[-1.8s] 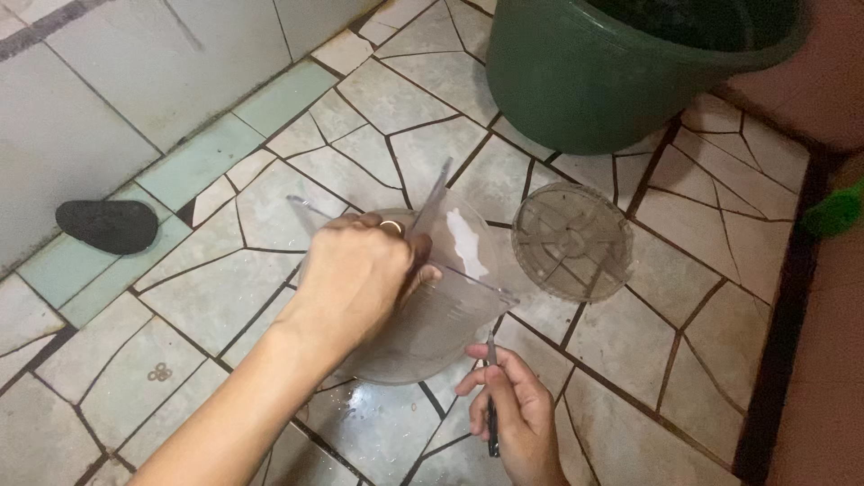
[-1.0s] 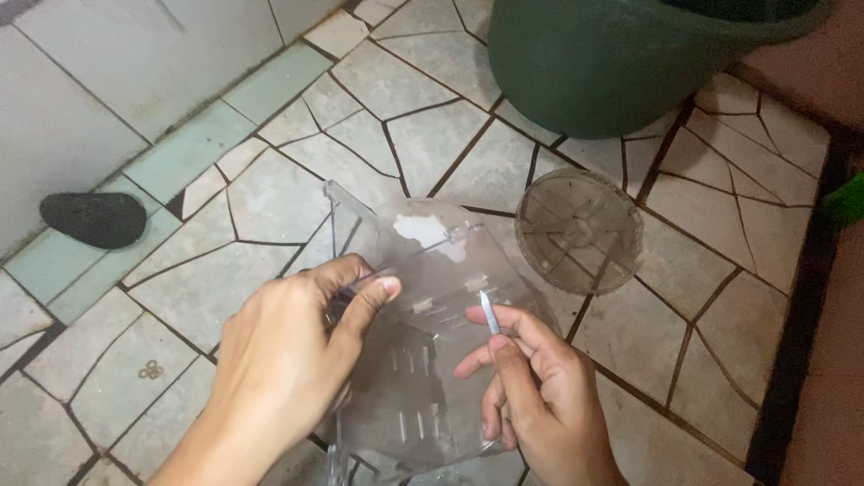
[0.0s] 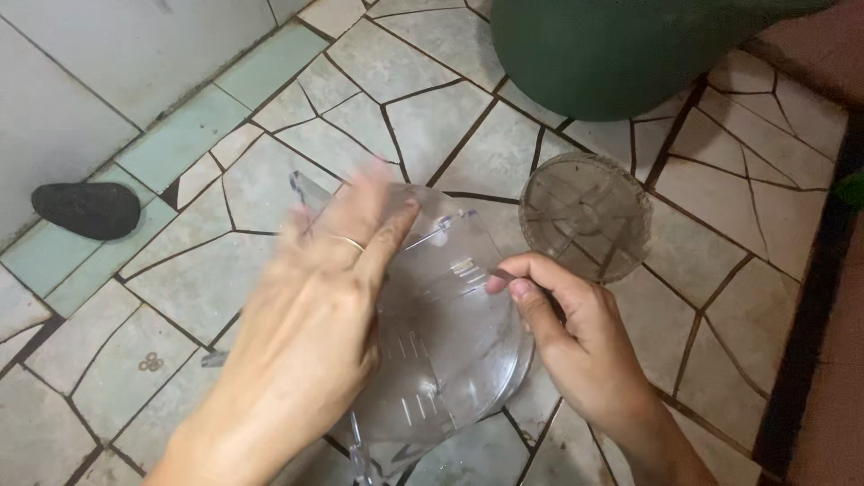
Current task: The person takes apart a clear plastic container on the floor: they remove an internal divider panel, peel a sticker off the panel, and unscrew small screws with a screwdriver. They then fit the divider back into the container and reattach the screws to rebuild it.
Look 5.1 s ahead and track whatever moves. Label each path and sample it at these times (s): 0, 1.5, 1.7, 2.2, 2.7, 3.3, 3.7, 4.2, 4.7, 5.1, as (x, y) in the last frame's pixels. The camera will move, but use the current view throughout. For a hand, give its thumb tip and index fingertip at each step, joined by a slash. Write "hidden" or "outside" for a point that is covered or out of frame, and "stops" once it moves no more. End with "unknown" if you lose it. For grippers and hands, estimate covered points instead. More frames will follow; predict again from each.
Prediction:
clear plastic organizer with dividers: (402, 335) (394, 336) (395, 334) (397, 333) (391, 328) (393, 325) (395, 323) (413, 307) (425, 299) (431, 295)
clear divider panel with blue sticker: (421, 227) (384, 231) (384, 230) (389, 230) (383, 225) (384, 223) (382, 224) (406, 203) (420, 201) (427, 201)
small metal screwdriver tool: (520, 285) (463, 282) (461, 277) (470, 276) (467, 271) (486, 289) (471, 298) (512, 345) (527, 336) (561, 315)
small rubber ring: (470, 273) (450, 264) (451, 261) (457, 257) (454, 250) (454, 248) (434, 279) (479, 260) (499, 257) (513, 253)
left hand: (358, 312)/(404, 200) (402, 287)/(391, 293) (407, 281)/(388, 295) (414, 280)/(404, 282) (411, 267)/(400, 274) (410, 267)/(397, 282) (411, 269)/(400, 282) (453, 267)/(448, 239) (486, 263)/(482, 245) (497, 262)/(489, 251)
right hand: (508, 281)/(488, 282) (462, 284)/(448, 287) (464, 287)/(447, 290) (468, 281)/(479, 254) (469, 272)/(465, 246) (475, 285)/(465, 262) (458, 299)/(448, 276) (494, 289)/(483, 260) (512, 288)/(505, 259) (524, 273)/(518, 252)

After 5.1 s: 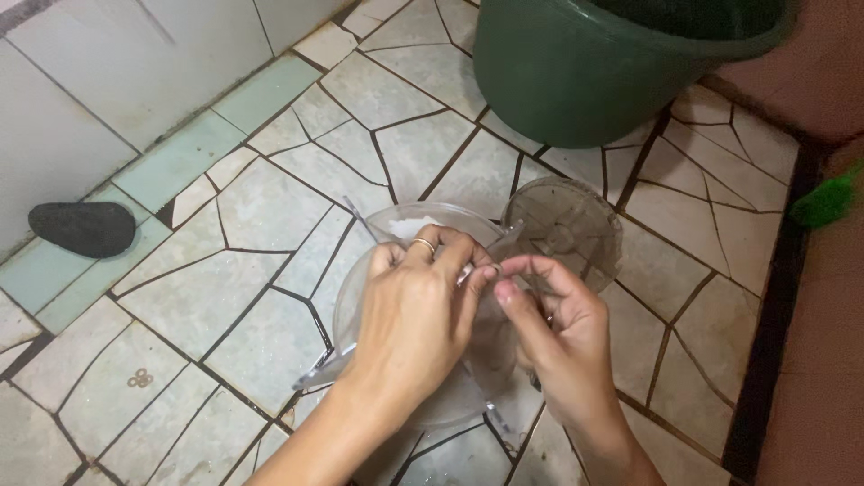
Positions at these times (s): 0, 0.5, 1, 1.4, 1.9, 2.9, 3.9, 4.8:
clear plastic organizer with dividers: (421, 313) (452, 285) (452, 285) (452, 285) (452, 285) (452, 285) (452, 285) (478, 300)
small metal screwdriver tool: (540, 324) (547, 277) (290, 315) (168, 334) (171, 341) (162, 342) (161, 324) (518, 232)
small rubber ring: (495, 269) (501, 250) (124, 255) (153, 317) (169, 352) (149, 364) stops
left hand: (481, 277)/(474, 267) (493, 254)/(489, 248) (80, 284)/(109, 269) (86, 394)/(95, 383) (115, 395)/(105, 387) (135, 373)/(110, 374) (120, 379)/(100, 364) (447, 295)/(442, 223)
right hand: (506, 287)/(500, 269) (516, 256)/(506, 250) (107, 265)/(109, 274) (141, 348)/(150, 354) (157, 350)/(161, 354) (131, 368)/(157, 360) (143, 329)/(142, 327) (482, 239)/(474, 234)

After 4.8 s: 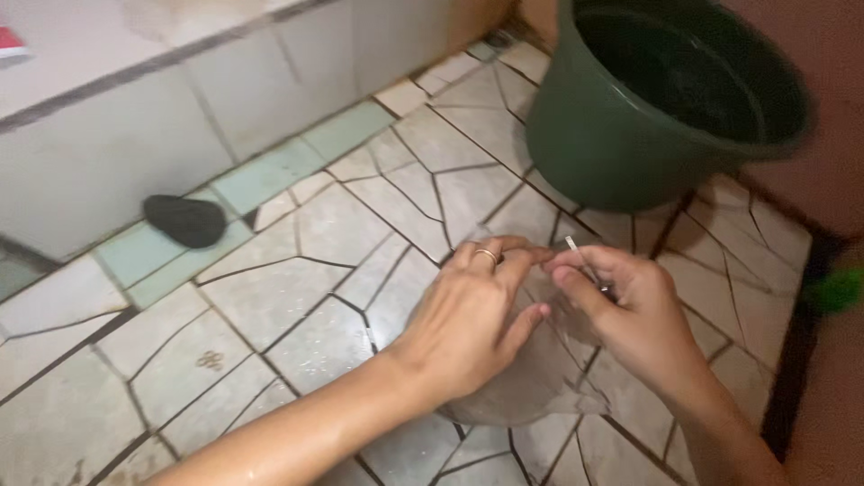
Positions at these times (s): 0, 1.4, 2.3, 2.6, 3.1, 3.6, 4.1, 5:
clear plastic organizer with dividers: (520, 337) (418, 352) (411, 367) (413, 367) (416, 359) (421, 362) (413, 358) (412, 354)
clear divider panel with blue sticker: hidden (475, 264) (431, 252) (430, 250) (434, 250) (442, 254) (439, 252) (436, 248)
small metal screwdriver tool: (591, 273) (507, 314) (458, 312) (456, 314) (458, 314) (467, 319) (462, 312) (461, 310)
small rubber ring: hidden (484, 311) (443, 298) (441, 297) (451, 297) (457, 299) (452, 299) (448, 299)
left hand: (537, 313)/(541, 254) (472, 301)/(466, 298) (417, 284)/(421, 282) (414, 285)/(419, 280) (427, 288)/(427, 289) (436, 287)/(430, 296) (424, 285)/(422, 289) (425, 281)/(431, 280)
right hand: (560, 275)/(551, 270) (514, 318)/(498, 318) (471, 321)/(464, 318) (460, 318)/(457, 311) (466, 322)/(461, 310) (476, 327)/(467, 314) (470, 319)/(465, 312) (467, 315)/(461, 304)

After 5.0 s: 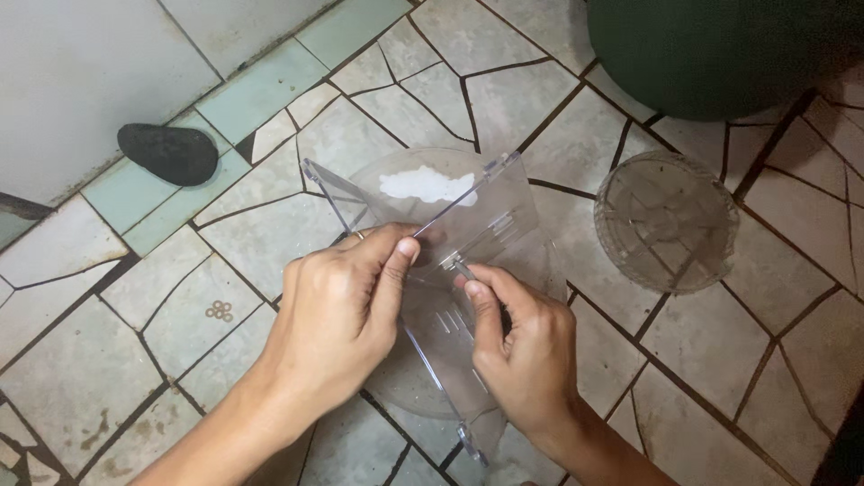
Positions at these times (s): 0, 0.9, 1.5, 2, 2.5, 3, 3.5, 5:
clear plastic organizer with dividers: (432, 294) (444, 300) (427, 300) (430, 301) (436, 302) (448, 306) (455, 312) (468, 288)
clear divider panel with blue sticker: (427, 194) (446, 202) (426, 202) (421, 202) (418, 204) (431, 213) (445, 225) (500, 203)
small metal screwdriver tool: (468, 275) (481, 285) (498, 289) (462, 281) (462, 279) (466, 288) (519, 276) (639, 306)
small rubber ring: (451, 261) (460, 270) (454, 267) (448, 265) (450, 267) hidden hidden (595, 272)
left hand: (410, 245)/(421, 239) (419, 256)/(414, 261) (400, 241)/(410, 246) (396, 255)/(401, 252) (407, 258)/(410, 267) (428, 261)/(427, 270) (448, 279)/(440, 286) (532, 256)/(521, 225)
right hand: (475, 282)/(469, 266) (485, 299)/(466, 291) (491, 284)/(481, 278) (471, 284)/(457, 290) (493, 287)/(465, 263) (506, 295)/(473, 279) (517, 301)/(501, 293) (595, 280)/(591, 272)

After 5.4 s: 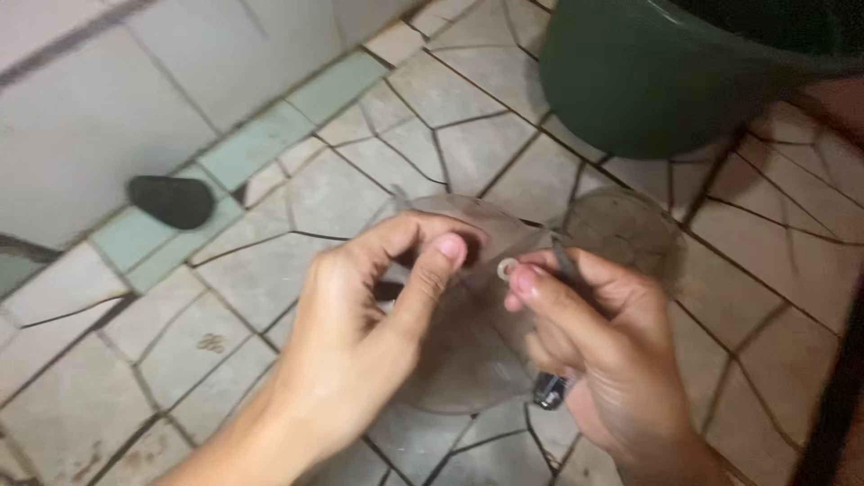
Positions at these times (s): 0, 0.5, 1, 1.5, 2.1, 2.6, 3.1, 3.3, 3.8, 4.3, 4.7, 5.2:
clear divider panel with blue sticker: (466, 219) hidden hidden hidden hidden hidden hidden hidden (495, 241) (523, 304) (515, 312) (533, 317)
small metal screwdriver tool: (564, 290) (331, 260) (184, 338) (231, 334) (230, 329) (205, 337) (426, 225) (531, 193) (562, 263) (609, 342) (559, 361) (585, 359)
small rubber ring: (508, 269) (246, 237) (220, 318) (213, 340) (204, 343) (210, 340) (216, 338) stops
left hand: (456, 248)/(470, 249) (212, 250)/(229, 233) (135, 340)/(150, 332) (170, 362)/(170, 353) (195, 347)/(182, 351) (125, 265)/(124, 265) (295, 162)/(309, 183) (446, 238)/(393, 251) (464, 245)/(440, 210) (478, 268)/(492, 244) (496, 257)/(487, 255) (495, 257)/(487, 258)
right hand: (527, 270)/(510, 280) (275, 241)/(267, 256) (142, 334)/(149, 341) (211, 343)/(220, 345) (206, 338)/(220, 342) (186, 252)/(187, 285) (347, 129)/(362, 162) (488, 201)/(501, 198) (527, 255)/(540, 266) (569, 315)/(564, 306) (541, 331)/(538, 338) (561, 333)/(560, 332)

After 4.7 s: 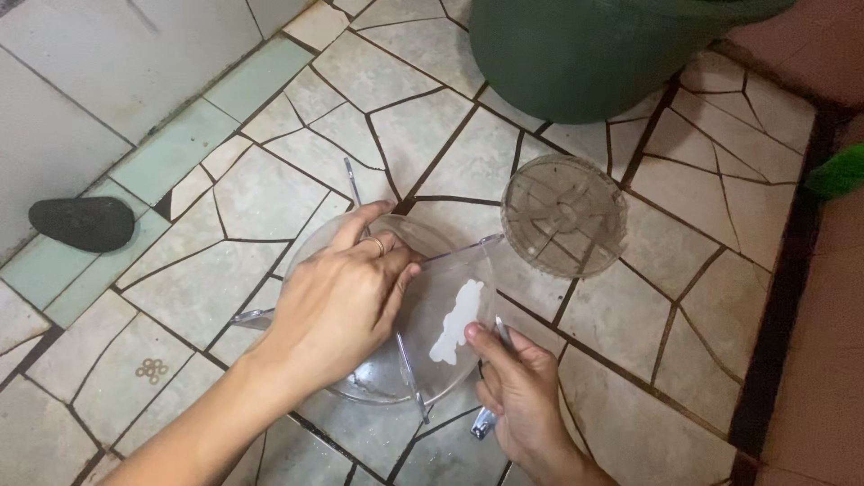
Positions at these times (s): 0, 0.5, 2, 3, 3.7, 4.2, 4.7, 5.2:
clear plastic organizer with dividers: (385, 311) (375, 309) (296, 326) stops
clear divider panel with blue sticker: (450, 319) (467, 323) (369, 322) (366, 333) (351, 278) (386, 311) (391, 313) (388, 318)
small metal screwdriver tool: (499, 362) (524, 356) hidden hidden hidden hidden hidden hidden
left hand: (411, 274)/(405, 271) (410, 275)/(405, 273) (274, 373)/(346, 162) (270, 407)/(371, 194) (273, 335)/(303, 133) (309, 388)/(386, 203) (323, 378)/(386, 200) (291, 414)/(355, 198)
right hand: (479, 334)/(477, 340) (498, 333)/(497, 332) (458, 345)/(453, 286) (488, 313)/(459, 285) (462, 294)/(465, 271) (489, 307)/(445, 283) (475, 281)/(459, 264) (458, 311)/(461, 280)

